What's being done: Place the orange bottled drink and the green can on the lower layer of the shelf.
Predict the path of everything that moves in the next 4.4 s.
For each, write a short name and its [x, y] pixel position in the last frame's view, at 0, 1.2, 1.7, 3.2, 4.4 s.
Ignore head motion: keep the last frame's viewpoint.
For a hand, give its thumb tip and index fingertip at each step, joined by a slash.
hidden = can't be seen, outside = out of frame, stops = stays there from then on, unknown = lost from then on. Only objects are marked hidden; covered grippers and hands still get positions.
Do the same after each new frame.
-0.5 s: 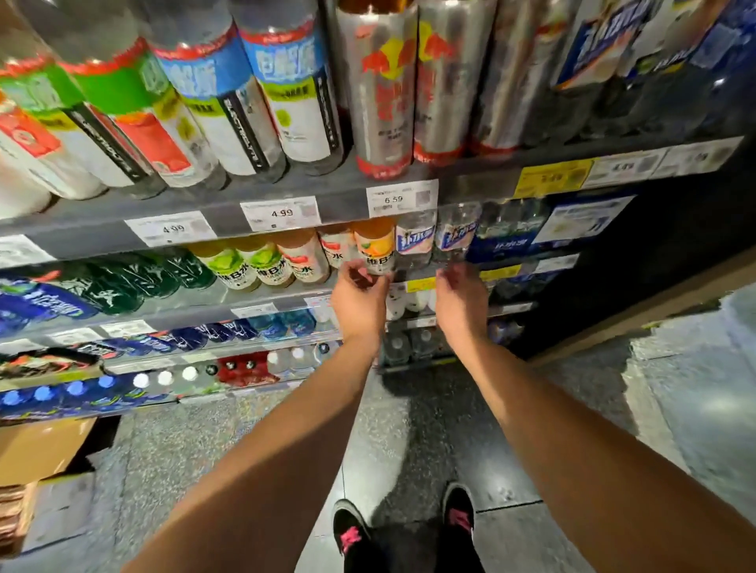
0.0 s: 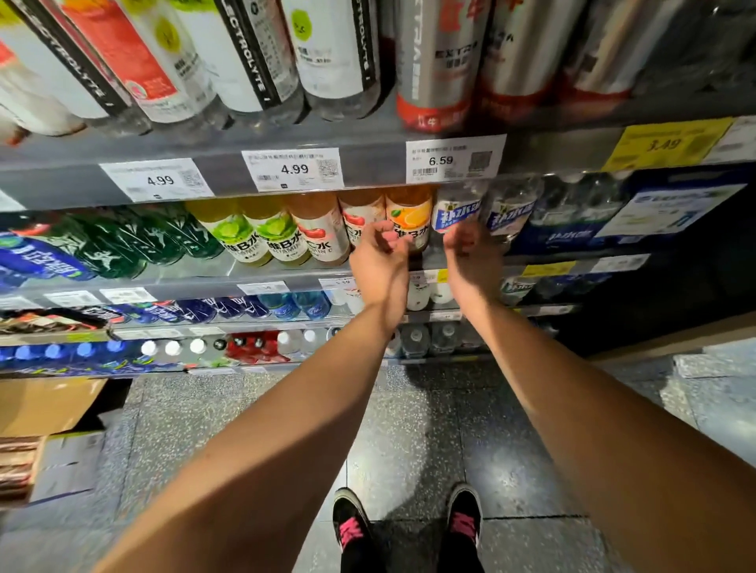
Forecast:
green bottle with bamboo label: [100, 245] [100, 245] [100, 245] [82, 237] [76, 240]
green bottle with bamboo label: [189, 232] [189, 232] [189, 232] [173, 224] [189, 236]
left hand: [403, 244]/[397, 231] [239, 250]/[226, 244] [201, 266]/[188, 255] [97, 243]/[60, 238] [99, 256]/[73, 234]
right hand: [451, 235]/[449, 236] [321, 235]/[331, 243] [230, 257]/[239, 259] [142, 236]/[193, 224] [113, 247]/[155, 231]

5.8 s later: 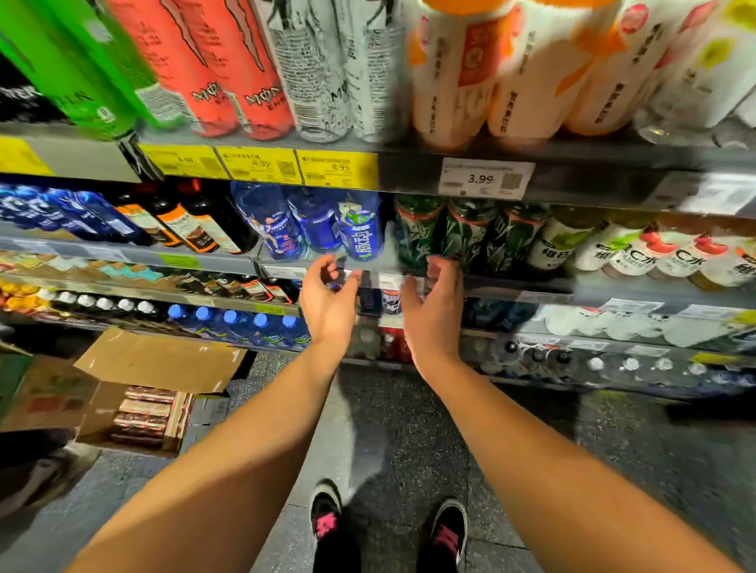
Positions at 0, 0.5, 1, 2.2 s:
left hand: [357, 271]/[338, 260] [322, 240]/[299, 218] [321, 232]/[297, 220] [322, 241]/[313, 225]
right hand: [409, 276]/[426, 259] [340, 237]/[387, 215] [343, 239]/[393, 225] [349, 247]/[389, 231]

